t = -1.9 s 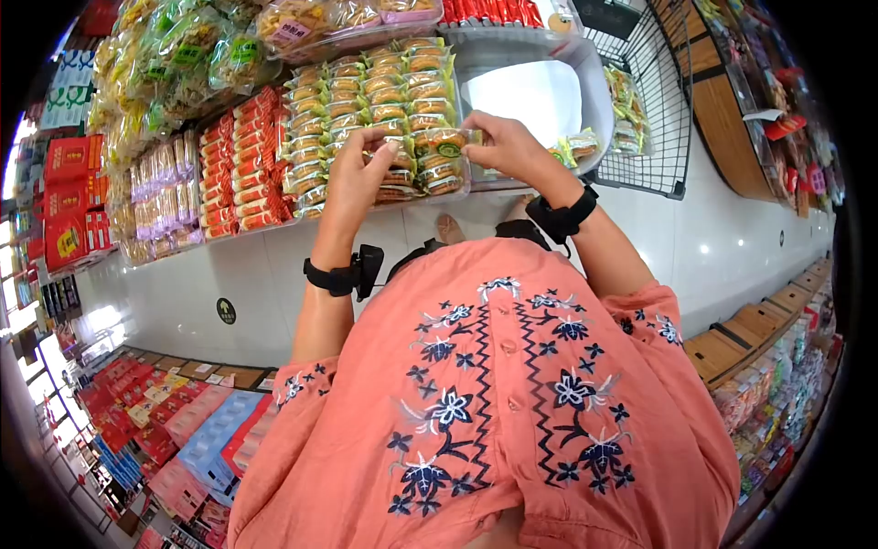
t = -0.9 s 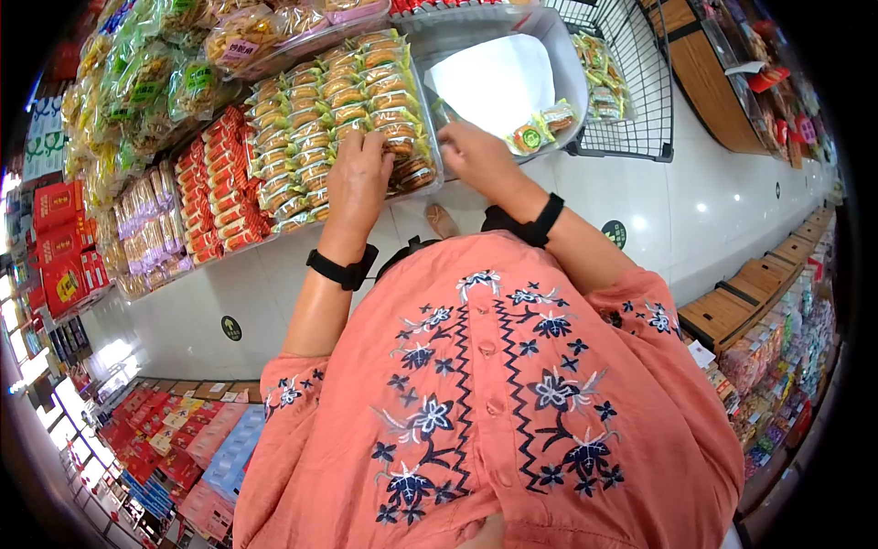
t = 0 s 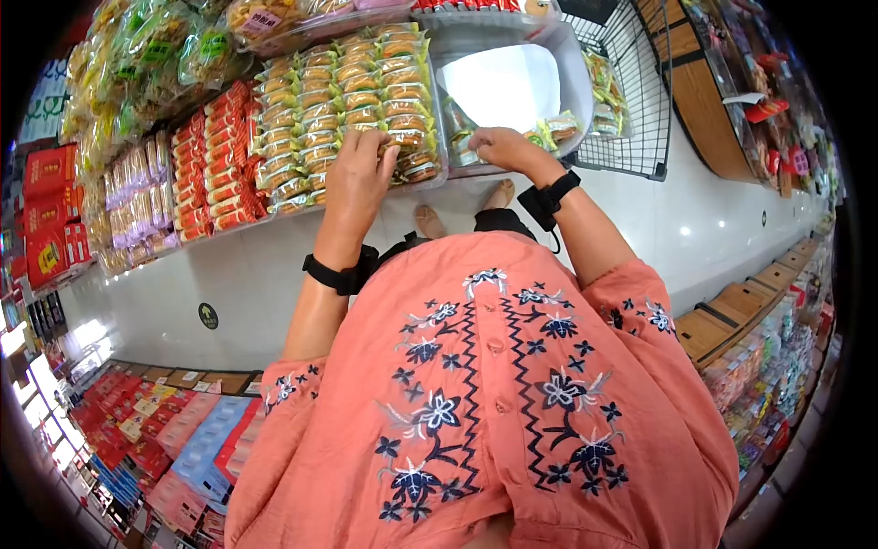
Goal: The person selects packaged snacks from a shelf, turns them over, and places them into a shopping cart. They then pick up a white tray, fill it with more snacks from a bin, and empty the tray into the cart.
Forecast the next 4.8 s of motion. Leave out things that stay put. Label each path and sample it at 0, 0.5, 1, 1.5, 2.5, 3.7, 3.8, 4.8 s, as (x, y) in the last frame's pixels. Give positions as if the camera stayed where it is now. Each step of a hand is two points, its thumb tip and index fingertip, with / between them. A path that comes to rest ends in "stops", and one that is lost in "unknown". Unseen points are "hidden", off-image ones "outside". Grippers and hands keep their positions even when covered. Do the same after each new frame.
green-wrapped round pastry packet: (466, 143) (494, 119) (472, 90) (433, 127) (424, 153) (426, 199) (450, 199) (419, 153)
left hand: (393, 149)/(385, 139) (381, 145)/(373, 136) (359, 141)/(353, 132) (369, 145)/(364, 135) (403, 152)/(395, 147) (438, 213)/(419, 187) (452, 213)/(440, 188) (410, 164)/(415, 143)
right hand: (478, 148)/(472, 148) (497, 107)/(490, 108) (484, 89)/(483, 62) (447, 120)/(439, 108) (444, 136)/(445, 158) (481, 196)/(466, 193) (482, 196)/(465, 185) (475, 149)/(473, 137)

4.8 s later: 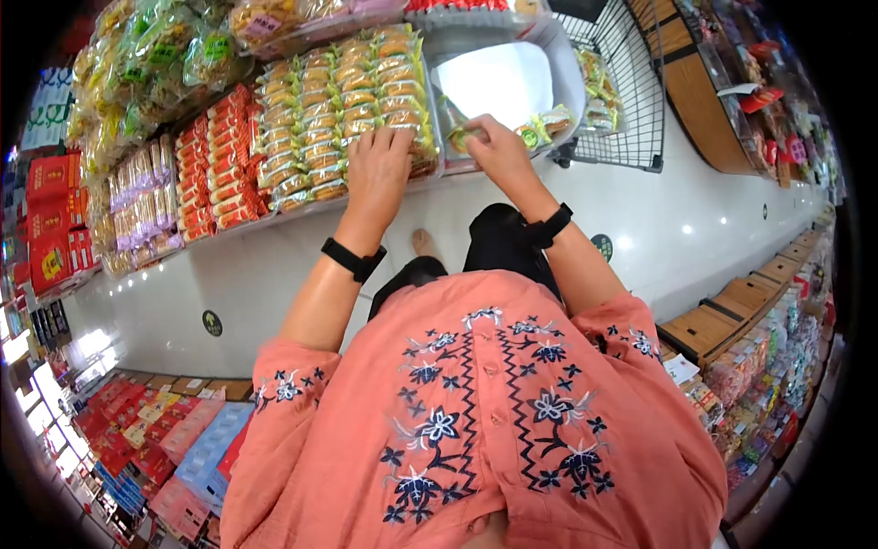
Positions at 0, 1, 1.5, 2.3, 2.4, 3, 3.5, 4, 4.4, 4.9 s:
green-wrapped round pastry packet: (556, 122) (552, 126) (545, 119) (441, 148) (441, 154) (424, 149) (422, 156) (419, 153) (417, 161) (416, 164)
left hand: (407, 157)/(411, 136) (415, 160)/(409, 136) (406, 156)/(405, 137) (397, 155)/(390, 135) (398, 155)/(391, 135) (413, 169)/(401, 151) (408, 170)/(415, 154) (405, 170)/(407, 152) (402, 174)/(402, 158) (408, 176)/(406, 159)
right hand: (469, 141)/(467, 130) (558, 116)/(554, 114) (551, 112)/(549, 108) (457, 152)/(445, 145) (453, 159)/(442, 150) (432, 167)/(425, 149) (444, 162)/(434, 153) (437, 160)/(437, 153) (435, 171)/(441, 160) (433, 177)/(441, 161)

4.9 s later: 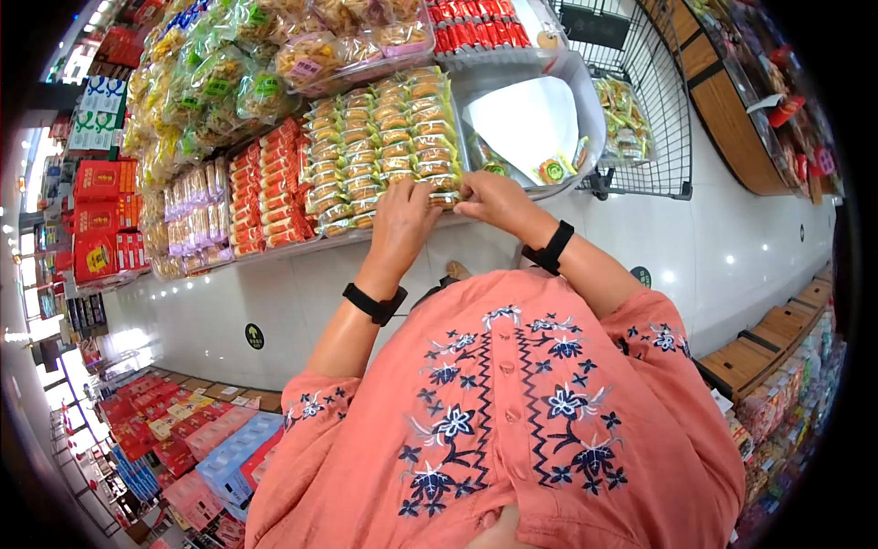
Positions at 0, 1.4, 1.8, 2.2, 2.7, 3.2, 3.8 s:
green-wrapped round pastry packet: (553, 170) (545, 173) (542, 167) (536, 176) (475, 199) (440, 189) (469, 143)
left hand: (436, 209)/(433, 194) (511, 193)/(504, 180) (528, 182)/(511, 165) (530, 166)/(518, 165) (467, 193)/(458, 190) (430, 180)/(422, 179) (463, 139)/(456, 137)
right hand: (461, 210)/(468, 195) (543, 164)/(549, 149) (541, 161)/(545, 151) (546, 154)/(538, 162) (501, 140)/(483, 138) (487, 163)/(481, 164) (491, 123)/(485, 128)

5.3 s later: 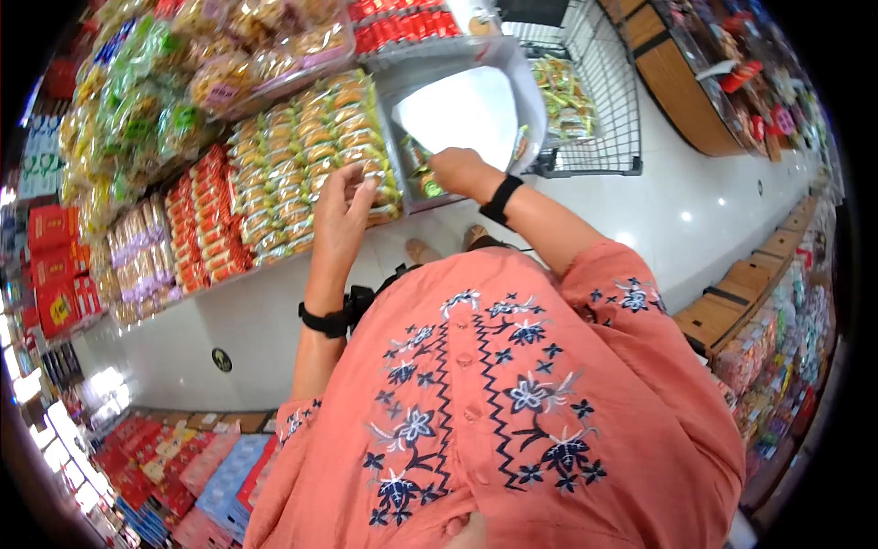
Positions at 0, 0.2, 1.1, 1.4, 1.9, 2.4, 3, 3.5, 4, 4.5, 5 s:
green-wrapped round pastry packet: hidden hidden hidden hidden (589, 87) (581, 49) (534, 66) (517, 64) (497, 66) (466, 69) (412, 82)
left hand: (371, 181)/(363, 167) (387, 175)/(379, 159) (527, 117)/(512, 110) (539, 119)/(524, 114) (526, 114)/(510, 114) (558, 49)/(549, 57) (521, 76)/(505, 67) (504, 65)/(495, 70) (479, 66)/(461, 53) (458, 81)/(451, 71) (401, 85)/(395, 84)
right hand: (440, 176)/(441, 174) (441, 148)/(436, 148) (592, 97)/(592, 95) (582, 104)/(583, 95) (586, 101)/(588, 99) (590, 46)/(574, 46) (541, 59)/(522, 61) (526, 54)/(510, 59) (505, 68)/(490, 65) (488, 77)/(479, 66) (504, 76)/(495, 69)

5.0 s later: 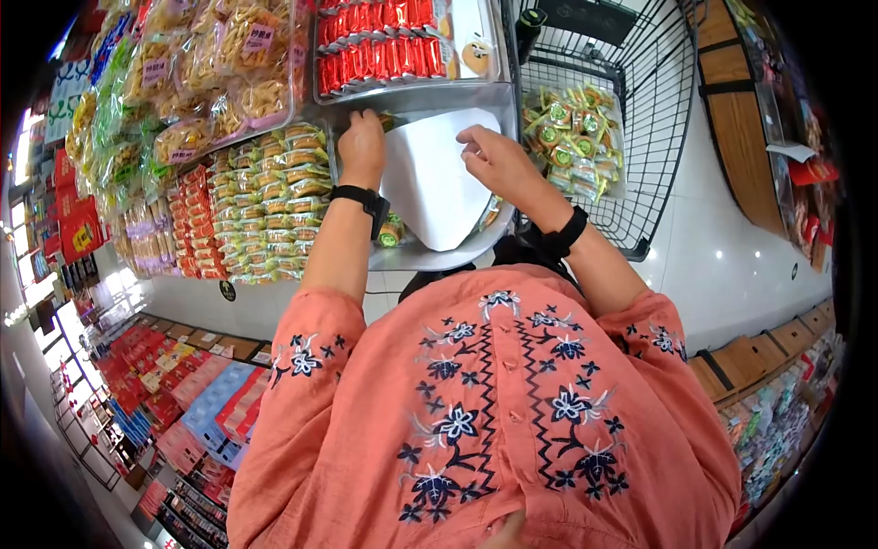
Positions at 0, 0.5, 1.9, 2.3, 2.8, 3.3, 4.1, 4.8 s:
green-wrapped round pastry packet: hidden hidden hidden hidden (579, 124) (601, 134) (538, 164) (470, 170)
left hand: (372, 124)/(369, 118) (368, 121)/(363, 116) (468, 210)/(458, 199) (472, 205)/(462, 195) (494, 201)/(485, 192) (509, 188)/(501, 178) (524, 167)/(524, 158) (435, 173)/(455, 175)
right hand: (468, 155)/(464, 138) (474, 164)/(471, 152) (572, 128)/(583, 116) (574, 128)/(576, 106) (583, 134)/(588, 125) (616, 126)/(618, 135) (569, 151)/(571, 167) (493, 164)/(487, 168)

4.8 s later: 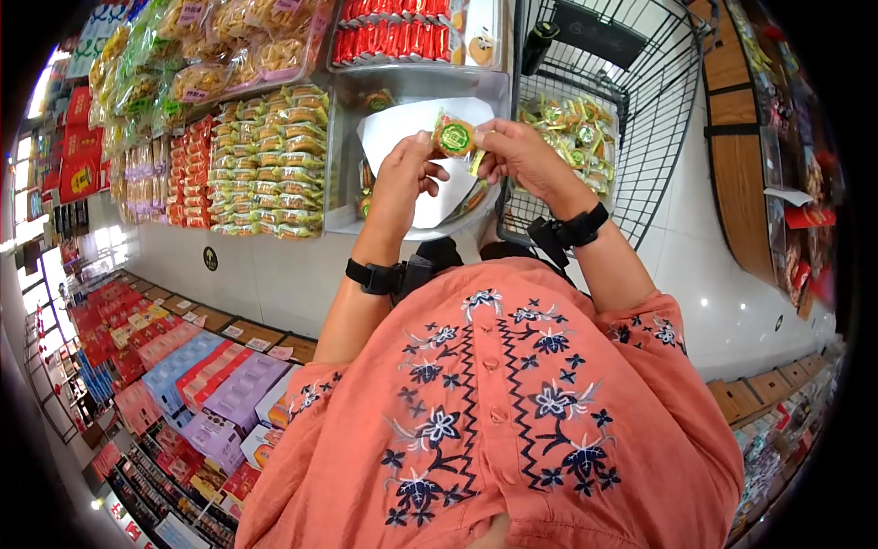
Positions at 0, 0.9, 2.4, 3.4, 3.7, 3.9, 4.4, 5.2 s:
green-wrapped round pastry packet: (456, 137) (427, 119) (416, 94) (420, 93) (422, 93) (415, 93) stops
left hand: (422, 133)/(442, 141) (411, 125)/(399, 96) (405, 100)/(404, 88) (412, 105)/(409, 89) (417, 105)/(412, 87) (411, 106)/(403, 89) (394, 116)/(383, 101) (350, 87)/(346, 80)
right hand: (477, 133)/(473, 141) (446, 125)/(447, 114) (444, 135)/(441, 131) (467, 148)/(461, 147) (472, 150)/(464, 148) (472, 151)/(464, 148) (462, 141)/(455, 139) (485, 129)/(477, 126)

